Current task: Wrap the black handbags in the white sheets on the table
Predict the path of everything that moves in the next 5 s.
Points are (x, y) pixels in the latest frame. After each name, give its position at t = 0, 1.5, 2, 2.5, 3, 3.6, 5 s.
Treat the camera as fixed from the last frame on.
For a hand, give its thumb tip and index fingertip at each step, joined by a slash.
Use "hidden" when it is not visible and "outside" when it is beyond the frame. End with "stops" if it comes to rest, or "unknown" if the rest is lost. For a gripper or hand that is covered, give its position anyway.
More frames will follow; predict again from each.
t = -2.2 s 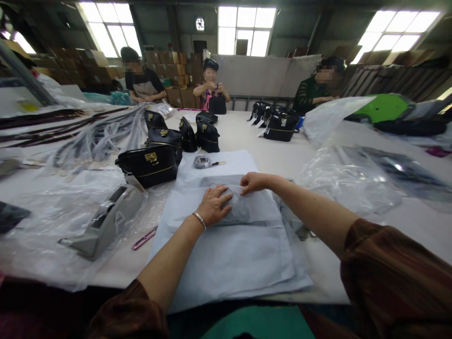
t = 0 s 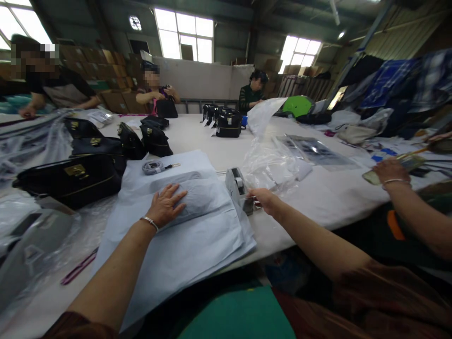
handbag wrapped in white sheet: (192, 196) (179, 198) (184, 198) (184, 198) (182, 199) stops
left hand: (184, 204)/(186, 193) (184, 207)/(186, 193) (185, 208)/(187, 193) (185, 207)/(187, 193) (184, 207)/(187, 193) (181, 206)/(186, 193) (159, 201)/(160, 190)
right hand: (247, 191)/(245, 197) (187, 197)/(180, 187) (187, 193)/(181, 184) (190, 191)/(181, 183) (181, 184)/(183, 171) (175, 177)/(183, 170) (247, 184)/(246, 190)

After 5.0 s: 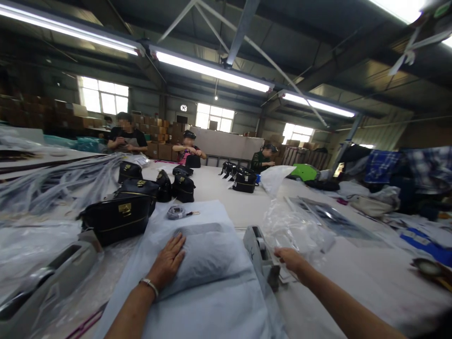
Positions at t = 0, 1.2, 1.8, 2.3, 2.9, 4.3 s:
left hand: (183, 251)/(185, 238) (186, 252)/(187, 237) (185, 254)/(187, 239) (186, 255)/(188, 238) (186, 256)/(191, 242) (181, 243)/(171, 230)
right hand: (274, 247)/(272, 254) (281, 279)/(285, 284) (203, 259)/(196, 246) (197, 247)/(190, 238) (193, 234)/(197, 218) (220, 229)/(215, 229)

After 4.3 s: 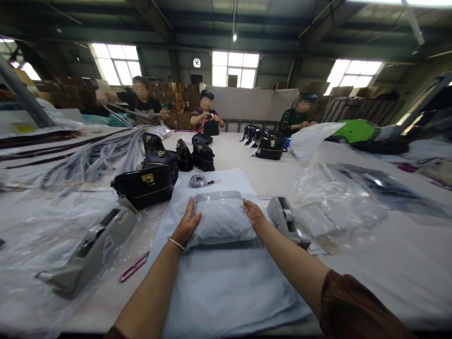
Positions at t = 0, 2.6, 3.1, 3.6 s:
handbag wrapped in white sheet: (221, 218) (356, 250) (356, 250) hidden
left hand: (201, 211)/(192, 198) (348, 264)/(351, 248) (222, 232)/(223, 224) (222, 217)/(223, 210)
right hand: (240, 199)/(235, 198) (382, 210)/(370, 204) unknown

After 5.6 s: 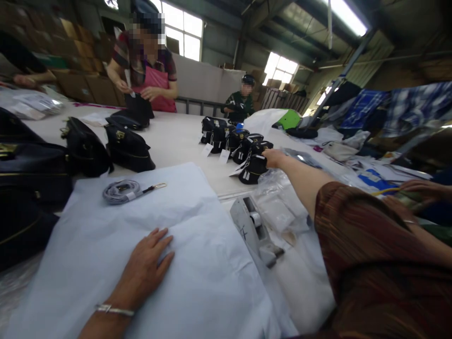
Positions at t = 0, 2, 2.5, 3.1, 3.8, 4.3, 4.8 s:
black handbag with tag: (254, 166) (176, 309) (163, 301) (91, 318) outside outside (149, 219)
small flat white packet: hidden hidden (307, 182) (213, 244) (188, 272) (171, 290) (171, 290)
left hand: (171, 253)/(172, 239) outside/(210, 303) outside/(200, 278) unknown

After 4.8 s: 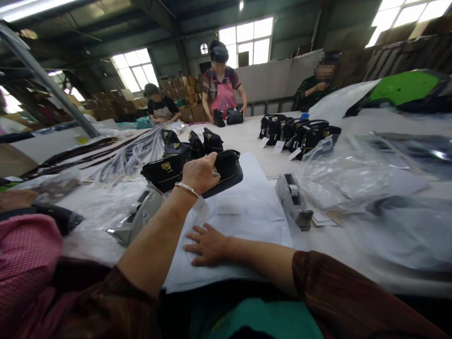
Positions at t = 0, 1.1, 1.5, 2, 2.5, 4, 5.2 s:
black handbag with tag: (220, 173) (217, 174) (224, 188) (224, 181) (227, 187) (223, 190) (223, 190)
left hand: (218, 175)/(215, 156) (221, 180)/(224, 167) (230, 203)/(235, 186) (234, 193)/(234, 179) (236, 203)/(236, 185) (197, 194)/(199, 192) (178, 206)/(185, 205)

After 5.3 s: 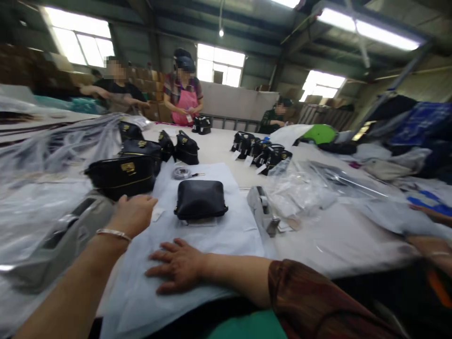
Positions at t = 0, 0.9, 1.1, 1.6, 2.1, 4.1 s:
coiled strap in plastic wrap: (182, 172) (182, 172) (182, 172) (182, 172) (182, 176) (167, 175)
white wrapping sheet: (194, 231) (194, 231) (194, 231) (194, 231) (194, 231) (186, 221)
left hand: (153, 209)/(161, 206) (197, 208)/(201, 199) stops
right hand: (155, 297)/(147, 275) (190, 242)/(184, 231) (205, 202)/(204, 191) (204, 196)/(202, 188) (184, 178)/(181, 173) (184, 166)/(185, 161)

